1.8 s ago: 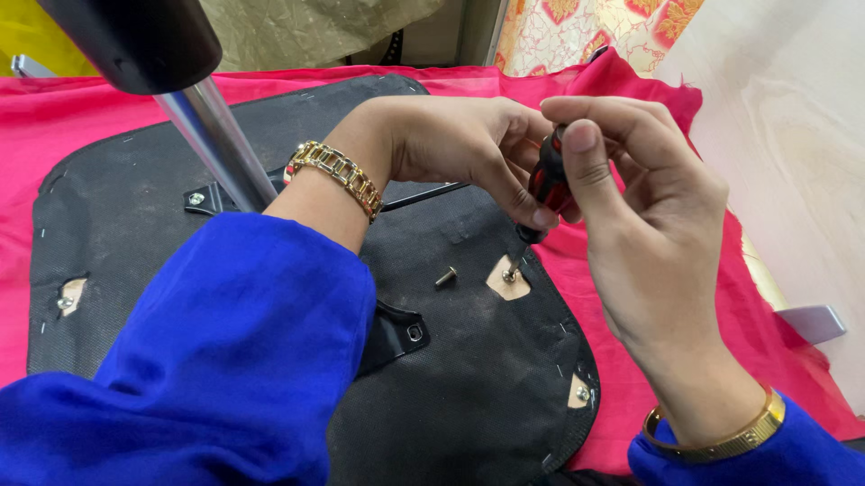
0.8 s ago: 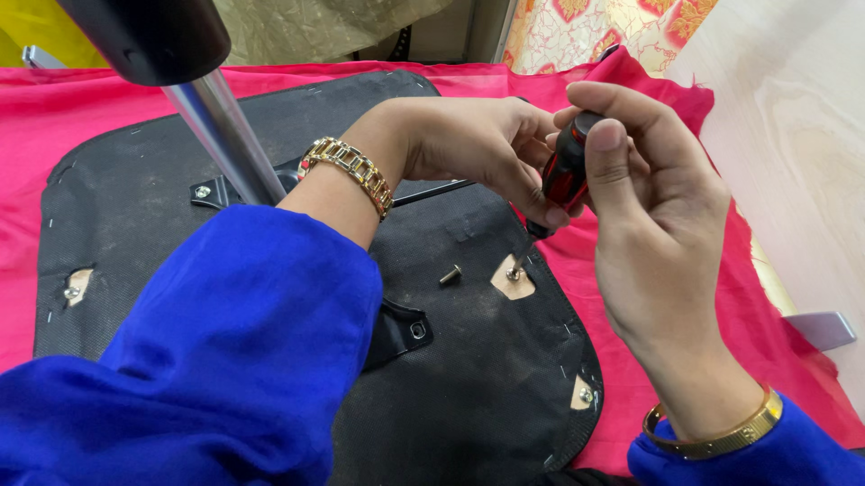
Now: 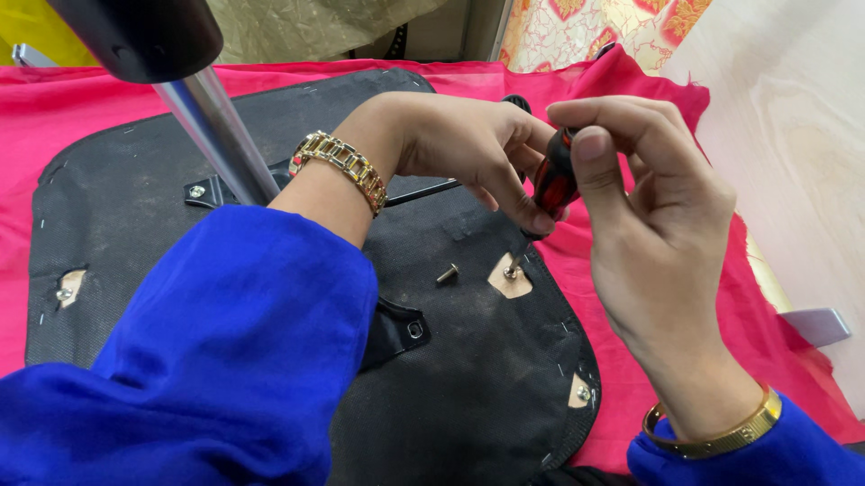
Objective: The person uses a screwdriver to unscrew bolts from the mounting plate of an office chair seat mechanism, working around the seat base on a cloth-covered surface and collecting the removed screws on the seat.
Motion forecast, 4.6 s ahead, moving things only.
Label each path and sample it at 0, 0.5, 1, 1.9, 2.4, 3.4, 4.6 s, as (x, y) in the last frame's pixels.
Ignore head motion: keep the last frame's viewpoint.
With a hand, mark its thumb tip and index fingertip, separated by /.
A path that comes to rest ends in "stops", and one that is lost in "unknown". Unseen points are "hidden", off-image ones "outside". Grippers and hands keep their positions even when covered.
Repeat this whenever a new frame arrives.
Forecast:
red and black screwdriver: (550, 193) (546, 197) (547, 204) (560, 204) (566, 204) (568, 200) (516, 190)
silver bolt: (511, 274) (513, 278) (503, 280) (518, 288) (519, 288) (525, 283) (523, 291)
left hand: (540, 234)/(574, 201) (522, 235)/(520, 193) (446, 198)/(427, 196) (409, 146)/(405, 155) (409, 153)/(408, 150) (407, 150)/(409, 150) (415, 220)/(390, 203)
right hand: (580, 130)/(565, 115) (573, 137)/(559, 122) (581, 136)/(567, 117) (589, 138)/(579, 111) (609, 128)/(596, 96) (617, 132)/(588, 111) (525, 89)/(490, 87)

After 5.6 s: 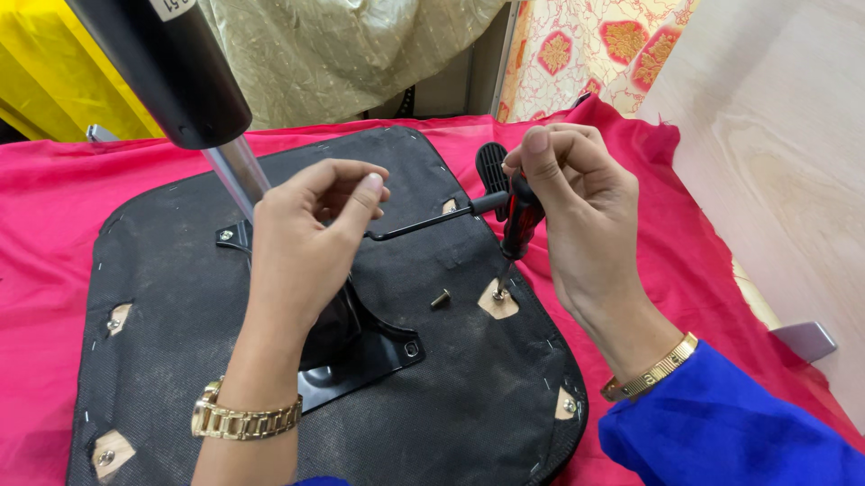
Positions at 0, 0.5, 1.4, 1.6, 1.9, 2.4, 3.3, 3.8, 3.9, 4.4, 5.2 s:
left hand: (375, 179)/(384, 174) (390, 191)/(394, 191) stops
right hand: (540, 135)/(511, 156) (525, 158)/(519, 157) (535, 152)/(523, 147) (557, 144)/(529, 138) (536, 152)/(531, 153) (547, 143)/(532, 143) (521, 162)/(517, 156) (507, 173)/(529, 166) (514, 163)/(533, 162) (510, 167)/(528, 155) (530, 151)/(528, 140)

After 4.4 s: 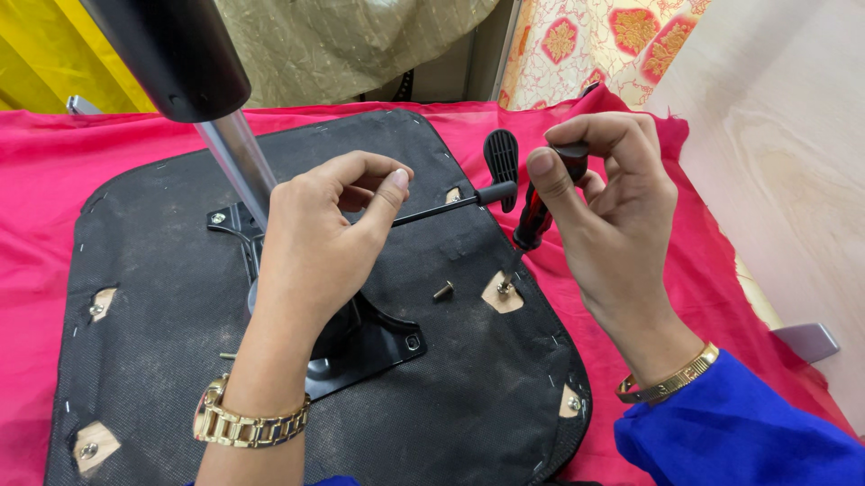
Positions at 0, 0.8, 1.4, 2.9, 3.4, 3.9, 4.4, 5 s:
red and black screwdriver: (535, 216) (540, 208) (547, 203) (536, 206) (530, 206) (537, 209) (542, 206) (542, 201)
right hand: (535, 151)/(553, 139) (556, 135)/(553, 123) (593, 137)/(562, 128) (558, 132)/(548, 122) (542, 136)/(535, 117) (542, 142)/(552, 124) (560, 132)/(558, 120) (578, 133)/(563, 112)

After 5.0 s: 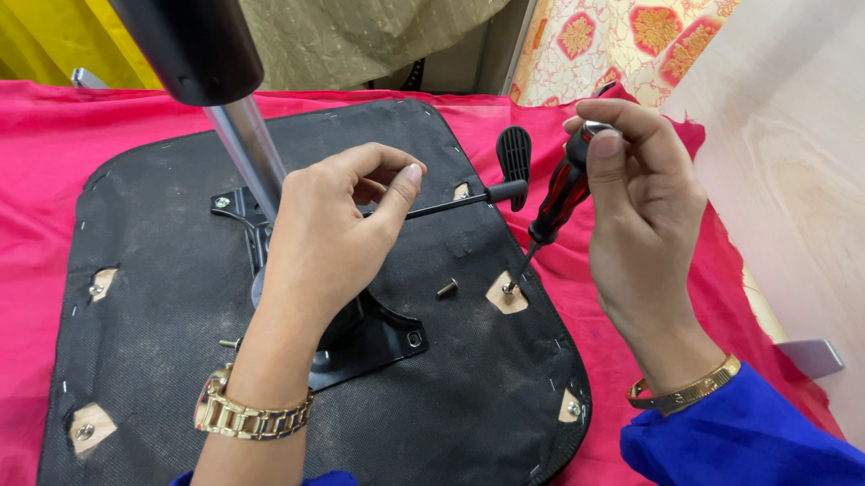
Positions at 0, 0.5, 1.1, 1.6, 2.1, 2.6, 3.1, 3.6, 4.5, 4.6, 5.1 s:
red and black screwdriver: (560, 203) (567, 208) (576, 204) (600, 198) (614, 226) (594, 226) (615, 199) (573, 198) (582, 199) (585, 201) (562, 213)
silver bolt: (508, 289) (507, 279) (541, 284) (566, 284) (594, 284) (623, 283) (545, 270) (525, 272) (520, 280) (519, 280) (518, 288)
left hand: (417, 168)/(413, 169) (413, 173)/(410, 171) (410, 175)/(404, 173) (600, 226)/(561, 144) (627, 226)/(601, 174) (586, 244)/(558, 208) (524, 285)/(499, 265) (517, 277)/(503, 263) (527, 281)/(508, 276) (527, 281)/(512, 268) (524, 286)/(515, 272)
right hand: (602, 135)/(588, 112) (596, 158)/(597, 132) (605, 139)/(584, 117) (644, 151)/(610, 133) (657, 188)/(651, 166) (636, 202)/(644, 167) (624, 155)/(629, 129) (591, 146)/(591, 127) (620, 142)/(613, 124) (628, 143)/(615, 127) (584, 138)/(577, 118)

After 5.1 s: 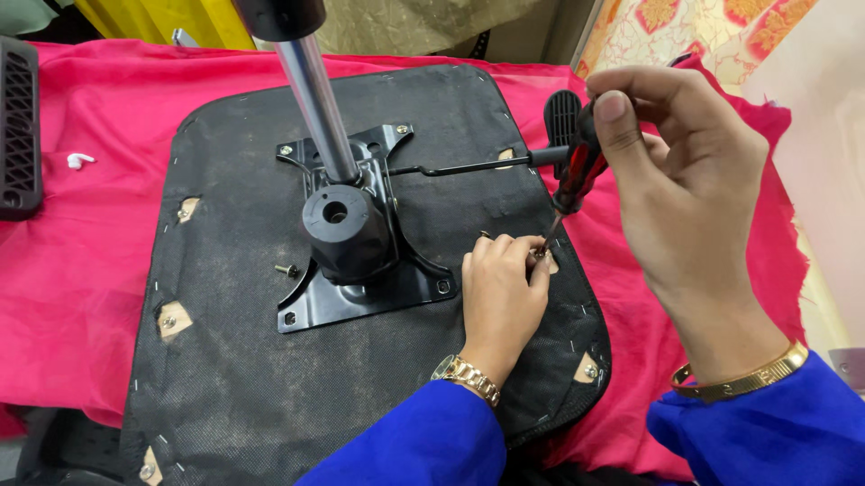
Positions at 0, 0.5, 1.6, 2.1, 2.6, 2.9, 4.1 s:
red and black screwdriver: (578, 173) (598, 172) (592, 162) (588, 168) (595, 163) (600, 165) (602, 165)
right hand: (603, 98)/(601, 80) (636, 98)/(627, 88) (632, 95)/(630, 70) (625, 107)/(615, 82) (644, 105)/(626, 91) (642, 98)/(639, 85) (629, 104)/(637, 80)

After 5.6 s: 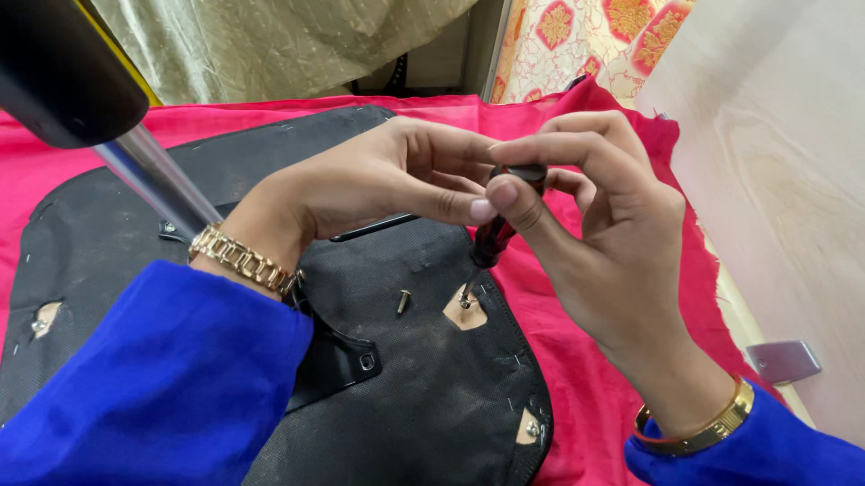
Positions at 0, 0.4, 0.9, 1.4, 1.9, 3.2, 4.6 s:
red and black screwdriver: (496, 229) (479, 231) (481, 228) (479, 229) (482, 217) (473, 216) (480, 208)
silver bolt: (465, 304) (452, 305) (450, 308) (448, 309) (444, 308) (446, 306) (431, 302)
left hand: (477, 213)/(519, 168) (485, 221)/(513, 192) (482, 217)/(508, 184) (478, 220)/(505, 187) (482, 220)/(512, 181) (486, 244)/(528, 203) (488, 226)/(521, 192)
right hand: (501, 182)/(504, 148) (485, 193)/(489, 148) (483, 177)/(488, 129) (480, 180)/(484, 140) (489, 158)/(479, 121) (477, 177)/(474, 142) (494, 157)/(486, 143)

